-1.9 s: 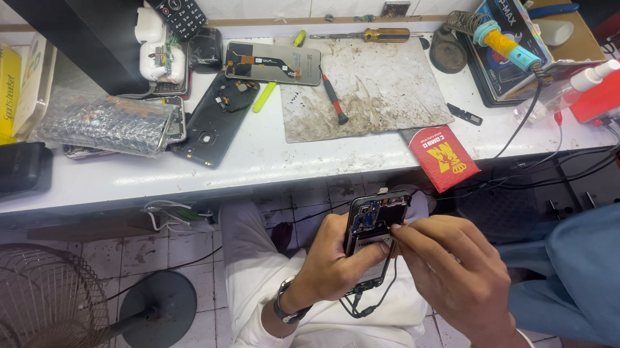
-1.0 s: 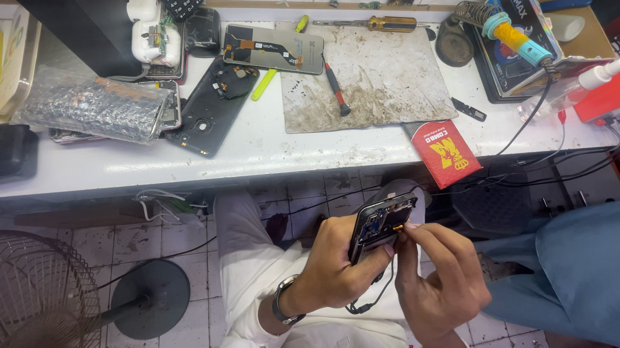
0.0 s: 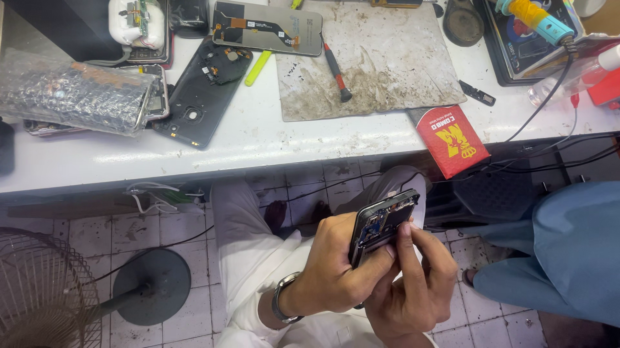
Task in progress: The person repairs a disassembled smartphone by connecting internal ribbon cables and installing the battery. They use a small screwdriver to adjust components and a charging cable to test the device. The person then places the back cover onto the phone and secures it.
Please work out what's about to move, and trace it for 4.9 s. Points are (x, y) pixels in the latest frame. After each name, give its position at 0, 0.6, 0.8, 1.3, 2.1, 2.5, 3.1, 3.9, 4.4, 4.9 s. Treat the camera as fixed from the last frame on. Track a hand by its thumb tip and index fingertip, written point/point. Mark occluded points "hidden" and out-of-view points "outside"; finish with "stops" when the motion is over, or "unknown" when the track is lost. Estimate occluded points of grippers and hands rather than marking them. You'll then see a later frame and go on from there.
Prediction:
opened black smartphone: (381, 233) (381, 233) (381, 234) (386, 237) (388, 242) (387, 242) (386, 236) (389, 235) (396, 237) (394, 234)
left hand: (388, 250)/(403, 227) (390, 247)/(401, 224) (390, 249)/(401, 227) (388, 250)/(403, 214) (387, 255)/(405, 220) (384, 258)/(405, 219) (393, 258)/(395, 253) (389, 254)/(405, 216) (400, 261)/(406, 244) (402, 256)/(402, 244)
right hand: (390, 240)/(409, 224) (391, 240)/(409, 228) (390, 238)/(406, 229) (381, 249)/(408, 232) (391, 244)/(412, 232) (390, 251)/(411, 234) (403, 249)/(413, 233) (398, 242)/(410, 228) (423, 243)/(423, 231) (420, 244)/(423, 231)

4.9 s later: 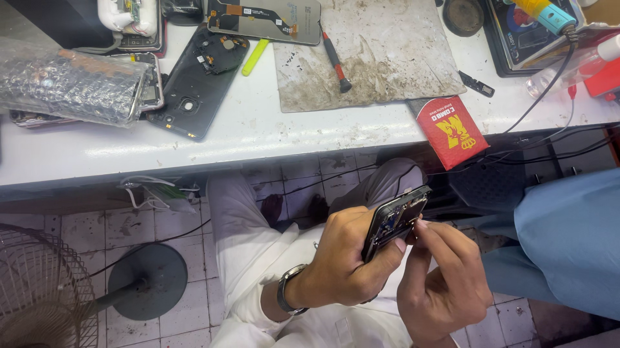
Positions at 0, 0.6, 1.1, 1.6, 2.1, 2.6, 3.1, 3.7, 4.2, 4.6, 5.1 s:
opened black smartphone: (394, 225) (397, 220) (461, 220) (427, 223) (409, 232) (416, 232) (411, 234) stops
white-labelled phone battery: hidden hidden hidden hidden (401, 254) (406, 252) (406, 242) (408, 247) (406, 247) (407, 247) hidden
black charging cable: hidden hidden hidden (392, 295) (377, 299) (380, 298) (377, 300) (380, 302) (386, 301) (387, 297) (386, 293)
left hand: (402, 246)/(402, 235) (402, 248)/(403, 190) (472, 251)/(425, 171) (445, 239)/(443, 179) (425, 226)/(435, 226) (426, 226)/(408, 244) (426, 246)/(429, 236) (424, 250)/(450, 215) (426, 249)/(445, 225) (423, 255)/(443, 228) (423, 258)/(444, 225)
right hand: (420, 235)/(423, 221) (399, 233)/(412, 206) (451, 214)/(435, 196) (440, 225)/(449, 208) (432, 214)/(446, 209) (446, 216)/(458, 214) (435, 225)/(445, 216) (438, 228)/(450, 226) (438, 233)/(445, 229) (439, 235)/(454, 237) (433, 238)/(448, 235)

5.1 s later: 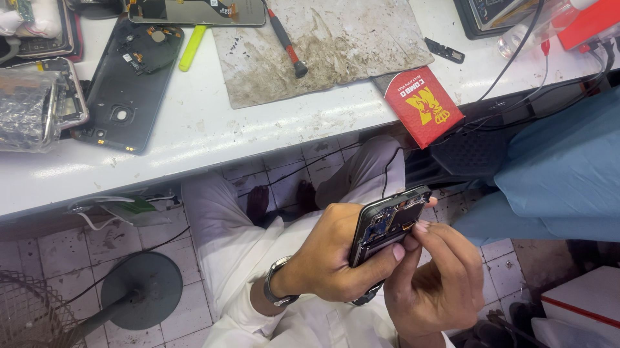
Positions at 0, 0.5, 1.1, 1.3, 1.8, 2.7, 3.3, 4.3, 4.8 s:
opened black smartphone: (387, 234) (392, 237) (395, 242) (395, 241) (392, 233) (391, 238) (390, 239) (391, 276) (393, 251)
left hand: (400, 256)/(419, 217) (399, 263)/(417, 207) (393, 267)/(417, 203) (396, 265)/(413, 205) (395, 260)/(413, 200) (397, 255)/(402, 247) (393, 263)/(398, 246) (366, 299)/(431, 236) (386, 276)/(423, 214)
right hand: (411, 229)/(425, 226) (405, 242)/(422, 234) (401, 247)/(418, 232) (402, 249)/(418, 234) (395, 236)/(414, 224) (426, 231)/(431, 208) (418, 238)/(409, 216) (416, 285)/(400, 253) (411, 249)/(424, 255)

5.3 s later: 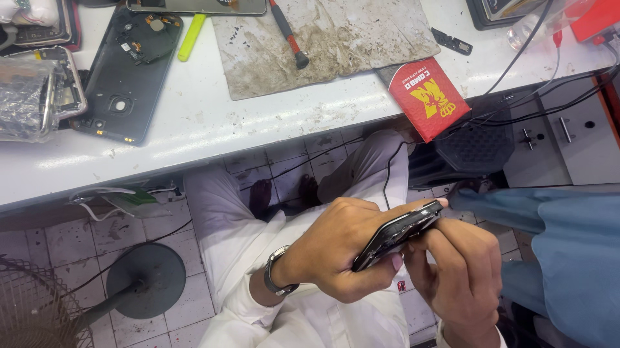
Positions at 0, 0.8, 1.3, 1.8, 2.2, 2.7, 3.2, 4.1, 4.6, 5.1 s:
opened black smartphone: (397, 236) (400, 245) (395, 252) (396, 255) (396, 257) (396, 263) (397, 267) (397, 265) (400, 275) (400, 273)
left hand: (391, 269)/(430, 203) (403, 281)/(437, 209) (393, 285)/(436, 220) (393, 286)/(435, 221) (392, 288)/(436, 224) (391, 293)/(433, 235) (390, 301)/(432, 243) (386, 291)/(433, 235) (388, 306)/(441, 231) (392, 301)/(437, 231)
right hand: (412, 225)/(427, 224) (417, 246)/(429, 245) (418, 254)/(439, 251) (408, 260)/(428, 261) (410, 268)/(429, 257) (410, 277)/(423, 283) (417, 282)/(419, 267) (418, 270)/(416, 246) (420, 272)/(415, 253) (420, 269)/(419, 258)

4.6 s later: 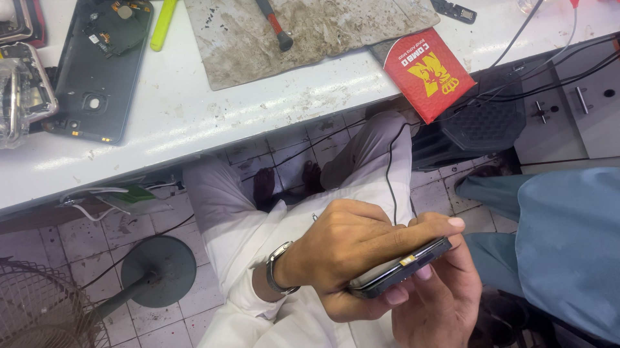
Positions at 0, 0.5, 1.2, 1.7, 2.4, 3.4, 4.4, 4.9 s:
opened black smartphone: (400, 269) (400, 266) (391, 229) (373, 227) (355, 202) (339, 189) (359, 201) (358, 195)
white-labelled phone battery: hidden hidden (386, 246) (367, 250) (359, 215) (353, 198) (357, 76) (357, 76)
black charging cable: hidden hidden (363, 289) (348, 306) (350, 307) (377, 325) (348, 306) (353, 304)
left hand: (386, 301)/(442, 224) (390, 296)/(437, 224) (360, 207)/(406, 199) (352, 194)/(389, 209) (308, 158)/(389, 144) (278, 142)/(358, 130) (362, 204)/(360, 143) (362, 193)/(348, 140)
right hand: (421, 264)/(417, 243) (422, 261)/(421, 249) (401, 244)/(423, 232) (380, 229)/(394, 202) (371, 248)/(378, 211) (389, 254)/(389, 243) (385, 171)/(395, 145) (400, 204)/(390, 195)

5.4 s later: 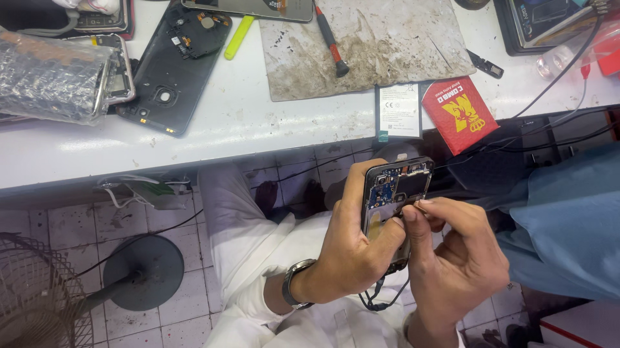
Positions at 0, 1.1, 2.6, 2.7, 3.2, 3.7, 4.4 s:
opened black smartphone: (395, 213) (392, 207) (396, 201) (399, 206) (401, 227) (385, 209) (395, 229)
black charging cable: (378, 306) (379, 289) (376, 298) (370, 295) (371, 299) (378, 300) hidden
left hand: (398, 217)/(389, 166) (391, 205)/(389, 167) (407, 212)/(407, 172) (406, 215)/(410, 176) (411, 229)/(413, 182) (392, 199)/(407, 190) (395, 216)/(392, 196)
right hand: (410, 204)/(436, 196) (411, 213)/(430, 203) (415, 217)/(419, 196) (424, 219)/(425, 199) (420, 220)/(418, 207) (406, 231)/(405, 192) (400, 240)/(400, 219)

